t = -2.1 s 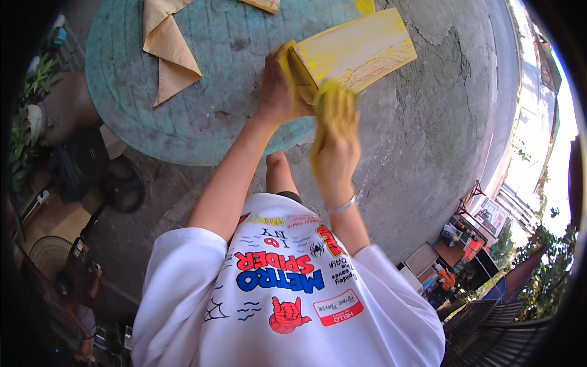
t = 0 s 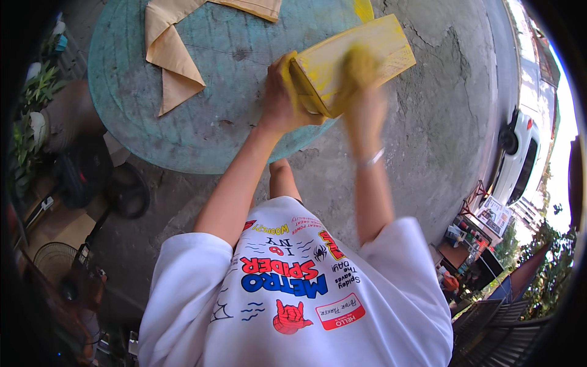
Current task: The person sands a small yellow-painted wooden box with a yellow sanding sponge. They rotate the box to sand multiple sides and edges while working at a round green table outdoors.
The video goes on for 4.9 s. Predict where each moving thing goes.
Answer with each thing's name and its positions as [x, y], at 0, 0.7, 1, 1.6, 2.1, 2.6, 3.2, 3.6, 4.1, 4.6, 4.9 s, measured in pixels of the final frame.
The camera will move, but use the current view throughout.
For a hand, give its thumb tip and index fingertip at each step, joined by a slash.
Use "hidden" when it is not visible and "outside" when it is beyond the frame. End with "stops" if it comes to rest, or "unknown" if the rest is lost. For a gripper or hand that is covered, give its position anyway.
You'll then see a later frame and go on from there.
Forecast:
yellow sanding sponge: [360, 62] [394, 24] [398, 23] [295, 61] [372, 17] [399, 20] [295, 45] [337, 68] [338, 97] [342, 99] [320, 79]
left hand: [327, 112]/[299, 54] [327, 108]/[297, 52] [330, 108]/[305, 53] [328, 106]/[302, 52] [331, 108]/[302, 49] [330, 106]/[306, 54] [318, 98]/[294, 50] [327, 105]/[295, 50] [329, 105]/[298, 51] [327, 97]/[303, 53] [327, 95]/[302, 57]
right hand: [350, 66]/[353, 51] [376, 40]/[377, 28] [390, 27]/[388, 24] [286, 88]/[288, 60] [361, 27]/[364, 15] [390, 24]/[389, 19] [297, 65]/[294, 39] [336, 92]/[333, 67] [328, 119]/[328, 97] [335, 123]/[332, 99] [316, 106]/[309, 82]

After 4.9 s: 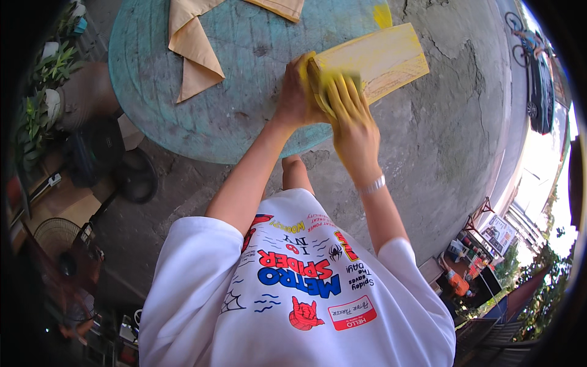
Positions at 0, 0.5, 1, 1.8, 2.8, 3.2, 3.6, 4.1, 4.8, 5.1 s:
yellow-painted wooden box: [369, 70] [368, 68] [362, 71] [365, 66] [363, 67] [358, 64] [359, 56] [360, 61] [368, 64] [370, 72]
yellow sanding sponge: [340, 84] [361, 104] [421, 68] [325, 51] [368, 63] [337, 101] [446, 87] [371, 181] [380, 148] [375, 153]
left hand: [345, 101]/[325, 62] [340, 104]/[324, 60] [337, 110]/[321, 58] [328, 116]/[311, 63] [339, 110]/[325, 60] [331, 108]/[323, 64] [337, 100]/[320, 46] [375, 88]/[391, 12] [390, 97]/[394, 26] [396, 101]/[399, 28]
right hand: [334, 110]/[330, 86] [359, 124]/[356, 101] [404, 89]/[407, 69] [320, 80]/[316, 48] [364, 81]/[358, 53] [353, 115]/[347, 89] [455, 90]/[444, 86] [371, 173]/[370, 173] [386, 144]/[378, 146] [379, 148]/[373, 151]

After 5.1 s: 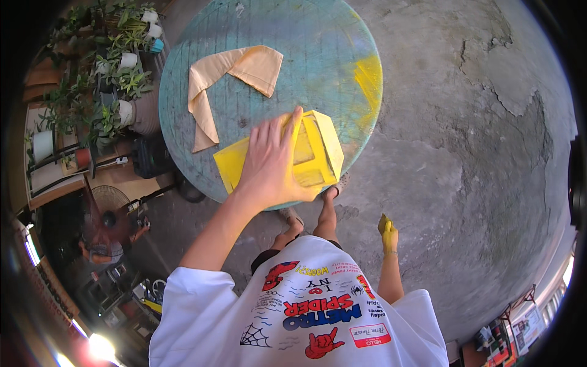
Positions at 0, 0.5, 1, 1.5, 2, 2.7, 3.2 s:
yellow sanding sponge: [384, 223] [375, 202] [377, 207] [383, 202] [418, 162] [331, 120] [246, 153]
left hand: [312, 186]/[300, 105] [318, 190]/[315, 116] [305, 195]/[288, 120] [337, 185]/[333, 119] [237, 190]/[208, 140] [280, 195]/[250, 144] [277, 195]/[245, 142]
right hand: [387, 219]/[385, 220] [377, 200]/[375, 203] [379, 202]/[378, 204] [387, 198]/[385, 198] [419, 171]/[421, 155] [316, 146]/[322, 124] [247, 172]/[242, 152]

